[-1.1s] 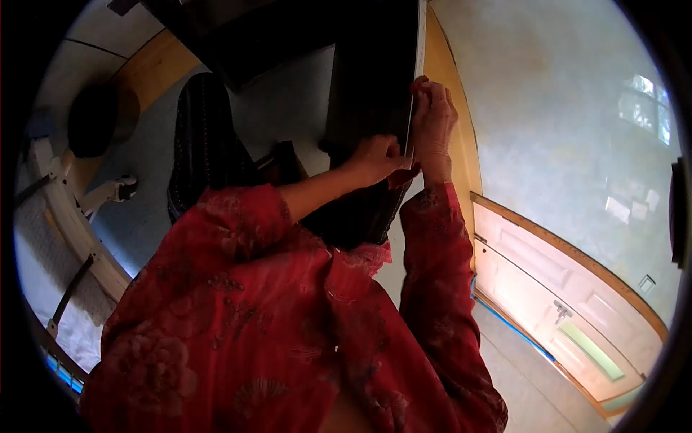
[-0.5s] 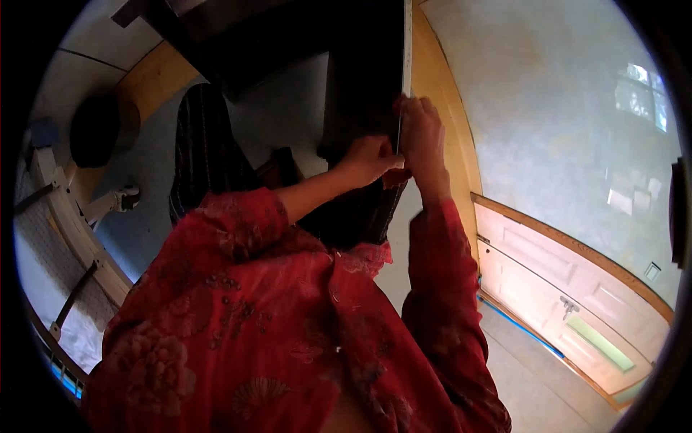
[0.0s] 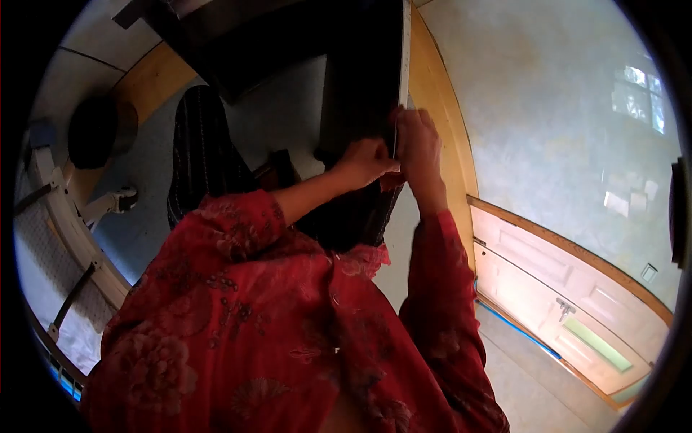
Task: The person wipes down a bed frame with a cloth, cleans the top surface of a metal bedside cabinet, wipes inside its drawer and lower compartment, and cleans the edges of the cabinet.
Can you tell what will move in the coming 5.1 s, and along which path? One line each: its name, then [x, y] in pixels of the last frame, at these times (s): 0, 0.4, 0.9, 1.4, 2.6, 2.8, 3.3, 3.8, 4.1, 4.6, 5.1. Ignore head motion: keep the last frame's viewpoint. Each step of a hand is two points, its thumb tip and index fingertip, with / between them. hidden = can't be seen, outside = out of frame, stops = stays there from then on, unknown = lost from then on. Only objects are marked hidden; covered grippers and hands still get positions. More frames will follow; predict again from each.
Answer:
dark red cloth: [397, 115] [402, 56] [396, 98] [403, 54] [401, 90] [396, 142] [401, 78] [404, 126] [409, 117] [407, 108] [400, 108]
right hand: [403, 118]/[400, 113] [409, 62]/[403, 58] [403, 99]/[399, 96] [408, 55]/[404, 53] [407, 94]/[403, 94] [402, 147]/[401, 143] [406, 81]/[403, 80] [403, 128]/[407, 131] [402, 118]/[407, 123] [404, 113]/[408, 110] [404, 109]/[402, 107]

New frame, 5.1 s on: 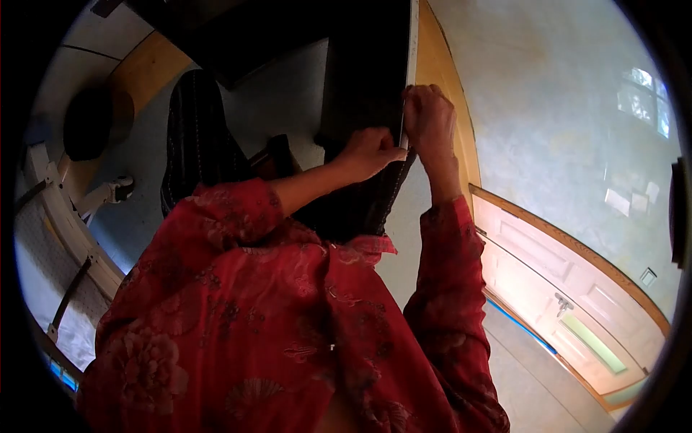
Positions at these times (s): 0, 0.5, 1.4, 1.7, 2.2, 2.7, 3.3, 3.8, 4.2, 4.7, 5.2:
dark red cloth: [409, 93] [408, 104] [411, 96] [413, 93] [413, 104] [416, 86] [413, 97] [420, 88] [414, 125] [417, 110] [418, 88]
right hand: [412, 95]/[411, 92] [405, 118]/[404, 106] [412, 111]/[410, 95] [414, 110]/[411, 95] [415, 115]/[412, 101] [417, 105]/[413, 90] [415, 110]/[412, 96] [419, 105]/[415, 90] [417, 140]/[414, 127] [417, 132]/[414, 117] [420, 105]/[415, 94]

